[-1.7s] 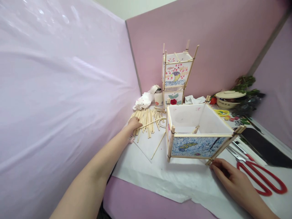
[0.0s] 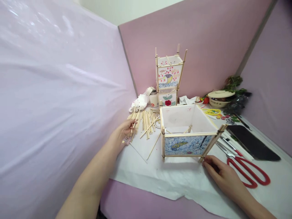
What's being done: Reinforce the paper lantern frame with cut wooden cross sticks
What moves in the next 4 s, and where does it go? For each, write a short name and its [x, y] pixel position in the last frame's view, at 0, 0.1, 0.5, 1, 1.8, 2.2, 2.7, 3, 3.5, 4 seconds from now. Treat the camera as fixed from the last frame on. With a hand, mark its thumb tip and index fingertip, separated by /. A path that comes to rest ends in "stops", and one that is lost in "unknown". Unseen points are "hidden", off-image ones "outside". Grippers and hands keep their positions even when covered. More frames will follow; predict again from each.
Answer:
short paper lantern frame with blue panel: [188, 133] [188, 133] [188, 133] [188, 133] [188, 133] [188, 133] [188, 133] [188, 133] [182, 139] [184, 138]
thin wooden cross stick: hidden [136, 119] [143, 137] [192, 154] [196, 160] [197, 159] [189, 161] hidden [190, 97] [176, 92]
long wooden stick: hidden [132, 121] [129, 133] [177, 161] [194, 161] [194, 162] [188, 162] [137, 125] [155, 122] [155, 100]
right hand: [205, 164]/[202, 160] [205, 164]/[202, 160] [223, 163]/[220, 155] [192, 190]/[181, 182] [195, 172]/[188, 174] [194, 171]/[198, 183] [199, 175]/[197, 186] unknown

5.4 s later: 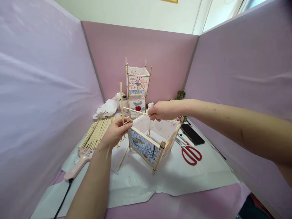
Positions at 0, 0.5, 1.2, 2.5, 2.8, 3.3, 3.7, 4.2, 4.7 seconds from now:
thin wooden cross stick: [143, 113] [143, 125] [145, 125] [138, 124] [139, 124] [135, 123] [119, 127] [185, 200] [174, 172]
long wooden stick: [122, 105] [122, 106] [123, 104] [121, 109] [122, 109] [116, 100] [85, 75] [115, 81] [157, 155]
left hand: [134, 124]/[132, 123] [132, 127]/[132, 123] [131, 125]/[132, 123] [128, 126]/[125, 129] [129, 126]/[125, 130] [127, 123]/[123, 127] [118, 129]/[114, 125] [145, 141]/[154, 144] [172, 188]/[170, 193]
right hand: [153, 118]/[156, 122] [154, 127]/[159, 130] [152, 128]/[156, 130] [134, 126]/[135, 128] [133, 126]/[135, 127] [131, 123]/[131, 126] [122, 130]/[125, 133] [174, 156]/[173, 155] [176, 186]/[176, 185]

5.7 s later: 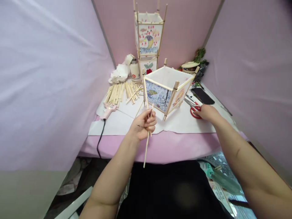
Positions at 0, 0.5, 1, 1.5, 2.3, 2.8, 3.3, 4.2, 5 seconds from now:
red-handled scissors: [194, 109] [202, 137] [184, 151] [184, 152] [184, 149] [185, 151] [186, 152] [202, 123] [200, 119]
thin wooden cross stick: [148, 137] [157, 122] [162, 133] [165, 134] [166, 135] [152, 149] [153, 149] [166, 126] [176, 92]
long wooden stick: [150, 125] [154, 103] [163, 113] [172, 119] [184, 122] [194, 132] [189, 127] [168, 109] [138, 22]
left hand: [152, 109]/[153, 114] [158, 121]/[159, 130] [166, 132]/[167, 141] [169, 134]/[169, 143] [170, 134]/[172, 138] [173, 137]/[175, 139] [173, 136]/[175, 137] [172, 126]/[174, 130] [173, 60]/[173, 60]
right hand: [194, 112]/[200, 112] [195, 144]/[193, 135] [175, 158]/[186, 155] [173, 158]/[184, 155] [176, 147]/[188, 153] [177, 147]/[185, 154] [178, 149]/[190, 158] [202, 124]/[208, 127] [188, 100]/[183, 97]

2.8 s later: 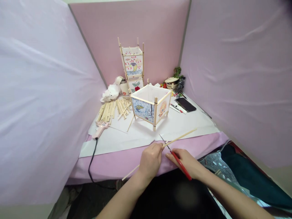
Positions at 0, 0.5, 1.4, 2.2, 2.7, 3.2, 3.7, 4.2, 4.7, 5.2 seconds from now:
red-handled scissors: [177, 159] [179, 160] [190, 130] [189, 126] stops
thin wooden cross stick: [144, 162] [145, 161] [153, 137] [150, 110] [147, 53] [143, 78] [143, 83] [142, 90] [143, 92] [144, 93]
long wooden stick: [178, 139] [174, 134] [152, 122] [116, 70] [112, 65] [130, 78] [130, 77] [125, 77] stops
left hand: [162, 147]/[164, 148] [161, 145]/[164, 146] [157, 136]/[160, 139] [144, 88]/[144, 88] [128, 82]/[125, 80] [133, 90]/[134, 91] [133, 90]/[134, 91] [131, 92]/[132, 91] stops
right hand: [166, 155]/[175, 162] [168, 157]/[179, 164] [187, 131]/[193, 133] [165, 113]/[163, 110] [156, 71]/[157, 76] [155, 83]/[156, 86] [155, 85]/[157, 88] [156, 90]/[158, 91] [158, 89]/[158, 93] [158, 92]/[157, 95]

